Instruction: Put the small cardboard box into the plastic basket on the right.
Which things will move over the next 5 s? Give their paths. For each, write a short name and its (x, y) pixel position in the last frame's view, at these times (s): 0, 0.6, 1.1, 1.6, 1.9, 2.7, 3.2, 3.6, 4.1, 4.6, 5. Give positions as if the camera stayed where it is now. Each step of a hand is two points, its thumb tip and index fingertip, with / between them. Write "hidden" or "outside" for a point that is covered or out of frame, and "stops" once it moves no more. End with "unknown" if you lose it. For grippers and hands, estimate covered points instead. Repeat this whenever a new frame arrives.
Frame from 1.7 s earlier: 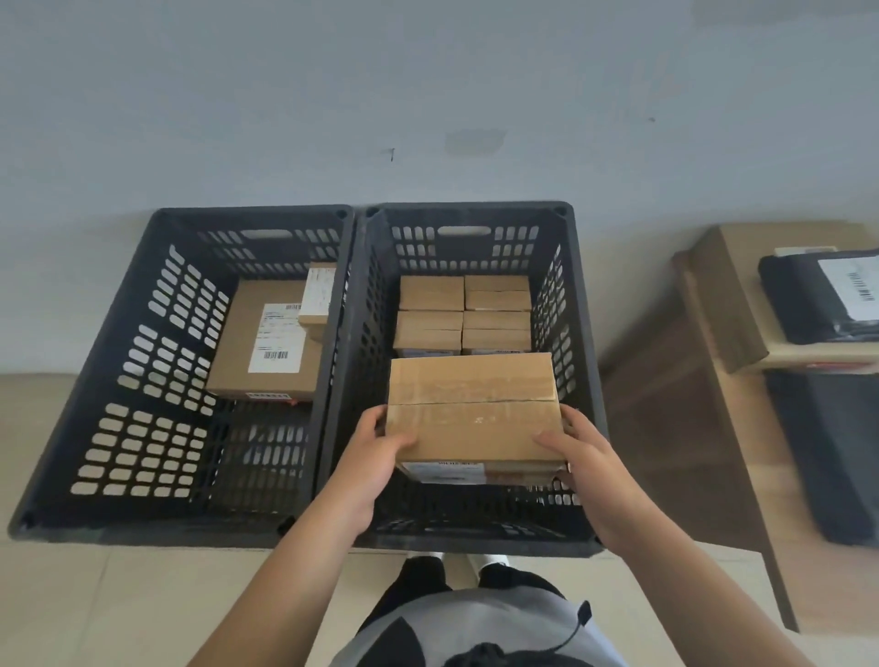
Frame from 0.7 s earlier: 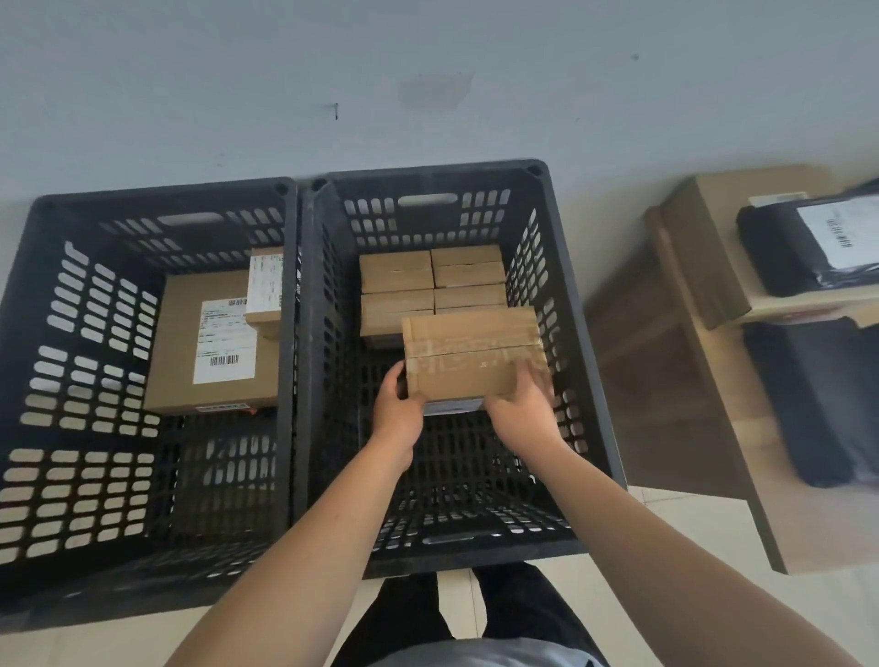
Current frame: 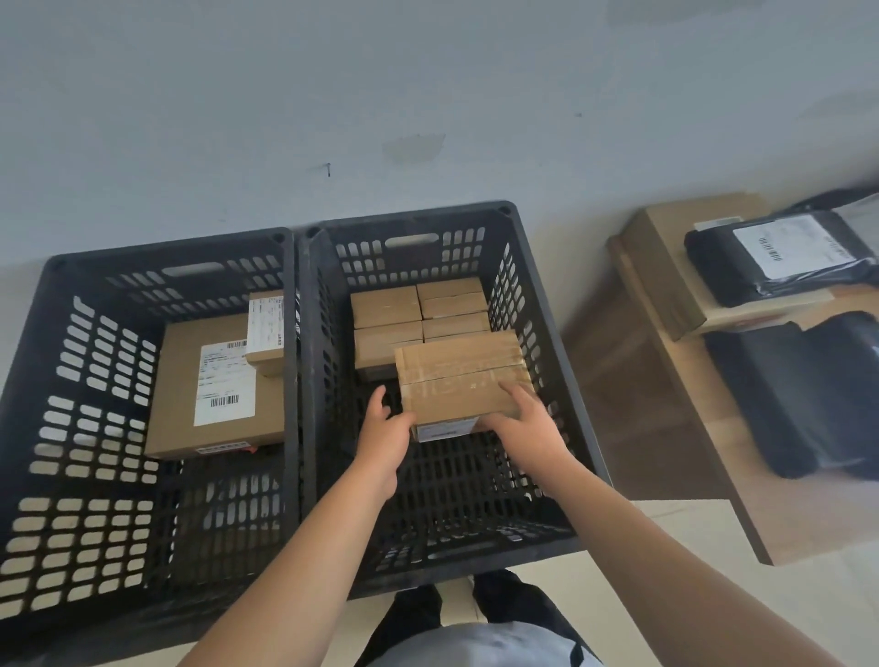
left hand: (417, 408)/(380, 381) (606, 450)/(626, 433) outside outside outside outside outside outside outside outside outside
right hand: (484, 412)/(499, 374) (706, 486)/(709, 453) outside outside outside outside outside outside outside outside outside

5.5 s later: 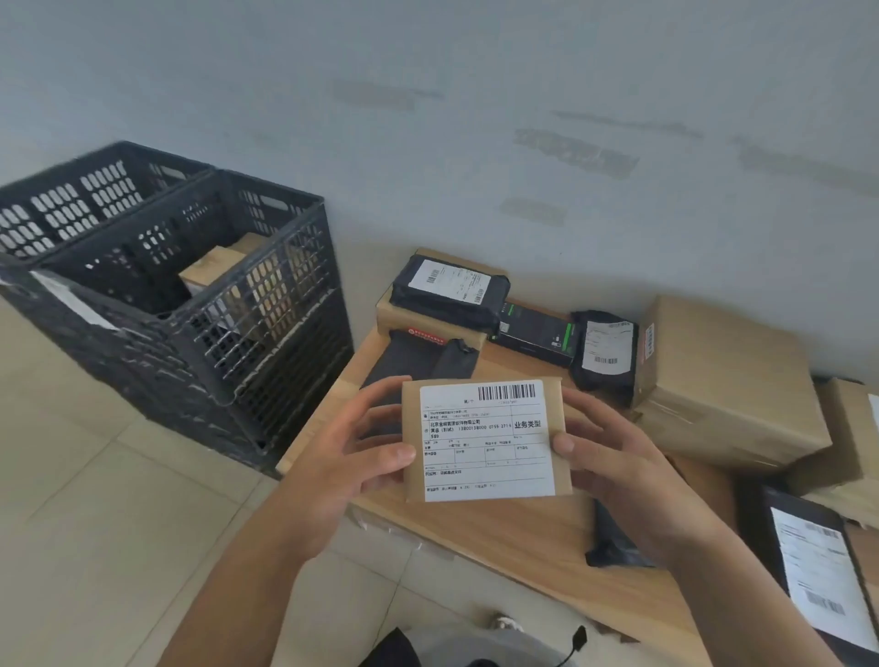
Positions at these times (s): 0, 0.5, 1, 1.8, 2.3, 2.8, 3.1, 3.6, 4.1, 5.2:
small labeled cardboard box: (486, 440) (441, 469) (295, 533) outside outside outside outside (1, 181) (127, 217) (153, 252)
left hand: (415, 458)/(417, 388) (388, 520)/(357, 443) (226, 629)/(180, 555) outside outside outside outside outside/(16, 150) (97, 196)/(116, 190) (87, 209)/(105, 208)
right hand: (553, 445)/(535, 388) (503, 439)/(469, 406) (349, 485)/(321, 451) (18, 420)/(40, 388) outside outside outside outside/(57, 183) (99, 228)/(151, 240) (130, 259)/(185, 271)

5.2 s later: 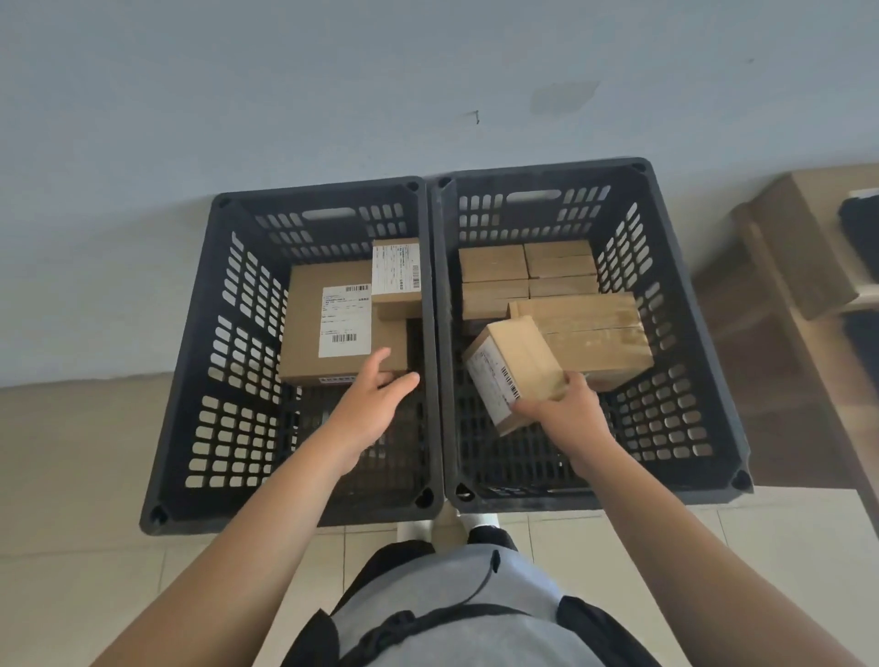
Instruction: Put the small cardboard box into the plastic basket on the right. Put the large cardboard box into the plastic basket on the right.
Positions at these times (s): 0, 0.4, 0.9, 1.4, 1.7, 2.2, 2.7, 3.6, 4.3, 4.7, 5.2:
small labeled cardboard box: (515, 374) (543, 375) (587, 489) (529, 421) (506, 396) (491, 372) (486, 353) (487, 362) stops
left hand: (417, 370)/(391, 344) (431, 418)/(415, 381) (396, 540)/(387, 480) (409, 448)/(399, 406) (455, 357)/(424, 319) (455, 334)/(414, 303) (457, 334)/(417, 300) (427, 376)/(416, 351) outside outside outside
right hand: (510, 404)/(559, 373) (537, 403)/(583, 379) (608, 538)/(628, 514) (520, 459)/(575, 422) (490, 409)/(552, 395) (466, 394)/(524, 396) (473, 371)/(496, 388) (513, 396)/(510, 392) outside outside outside

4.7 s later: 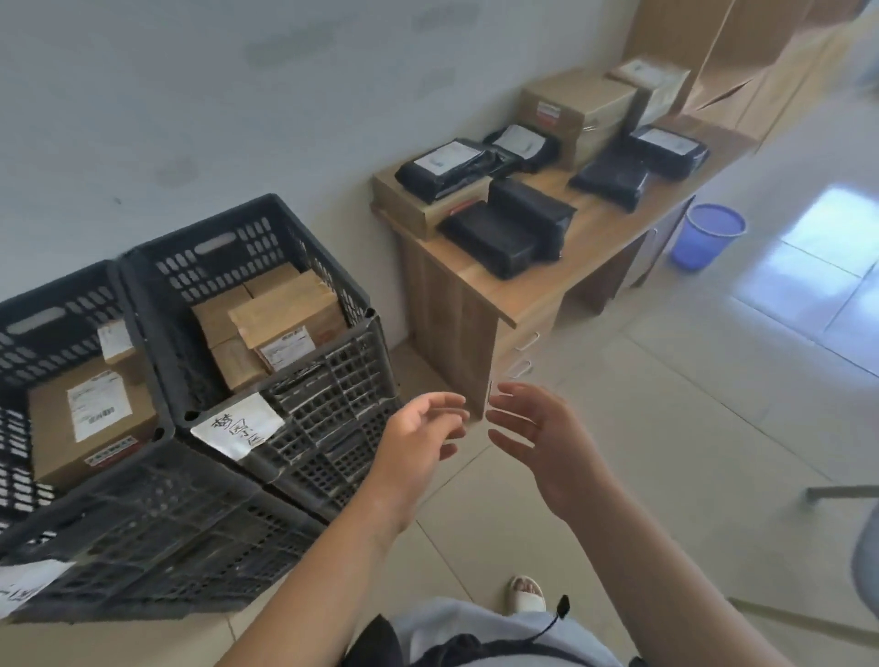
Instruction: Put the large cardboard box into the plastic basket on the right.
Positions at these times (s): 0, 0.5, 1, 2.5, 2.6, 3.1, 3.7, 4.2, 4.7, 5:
large square cardboard box: (578, 105) (578, 105) (578, 105) (578, 105) (584, 99) (582, 77) (552, 54) (583, 84) (567, 94) (578, 85)
left hand: (454, 422)/(466, 409) (625, 349)/(638, 342) (675, 213)/(687, 207) (587, 104)/(573, 117) (595, 90)/(571, 114) (585, 65)/(577, 88) (575, 29)/(517, 60) (573, 70)/(549, 62) (587, 63)/(555, 45) (592, 47)/(564, 20)
right hand: (509, 394)/(495, 391) (688, 348)/(672, 343) (749, 212)/(733, 209) (677, 118)/(670, 121) (676, 108)/(670, 108) (625, 86)/(599, 44) (603, 13)/outside (642, 35)/(624, 42) (636, 52)/(621, 46) (647, 32)/(610, 13)

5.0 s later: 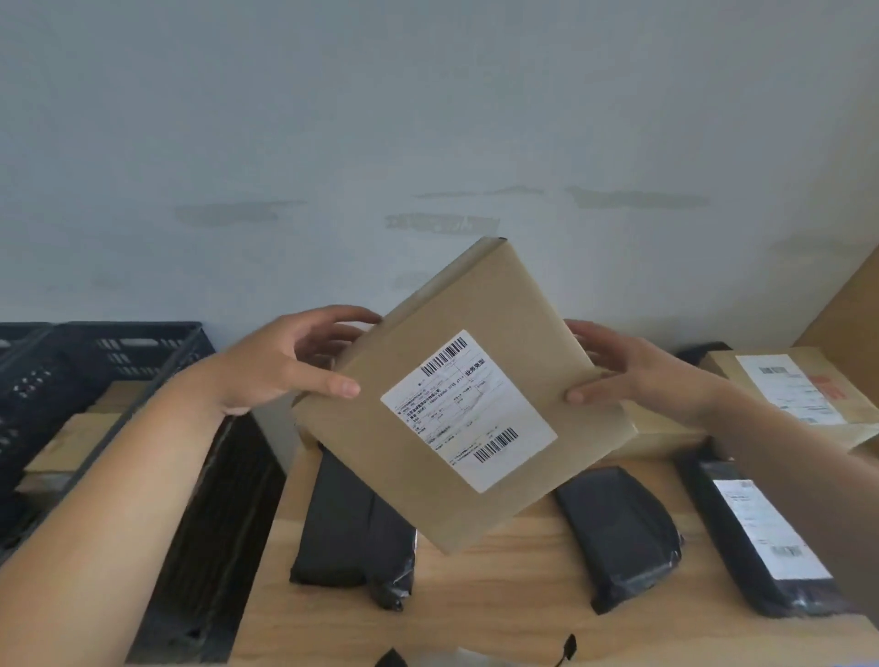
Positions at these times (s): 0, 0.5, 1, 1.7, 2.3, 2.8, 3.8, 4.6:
large square cardboard box: (467, 402) (506, 432) (536, 536) outside outside outside outside outside
left hand: (367, 397)/(382, 325) (433, 385)/(369, 319) (481, 657)/(425, 583) outside unknown
right hand: (564, 402)/(542, 327) (642, 452)/(587, 409) (686, 550)/(607, 522) outside outside outside outside outside

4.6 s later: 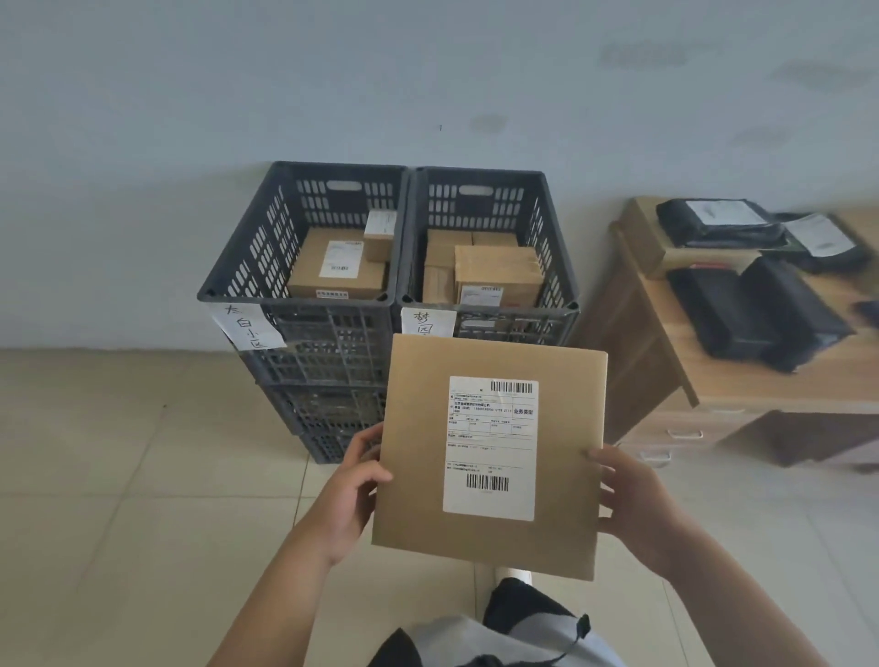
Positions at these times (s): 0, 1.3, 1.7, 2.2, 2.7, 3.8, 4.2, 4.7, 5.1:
large square cardboard box: (490, 452) (495, 156) (487, 169) (484, 177) (481, 183) (483, 132) (494, 125) (486, 162) (481, 182)
left hand: (389, 481)/(397, 434) (454, 133)/(435, 132) (456, 154)/(442, 143) (453, 164)/(436, 147) (449, 179)/(435, 172) (489, 113)/(495, 20) (482, 88)/(461, 44) (445, 144)/(438, 145) (443, 163)/(435, 173)
right hand: (586, 460)/(557, 453) (549, 141)/(550, 129) (530, 165)/(540, 154) (512, 169)/(532, 153) (509, 200)/(518, 166) (519, 120)/(515, 67) (530, 140)/(534, 105) (526, 172)/(530, 151) (521, 166)/(523, 169)

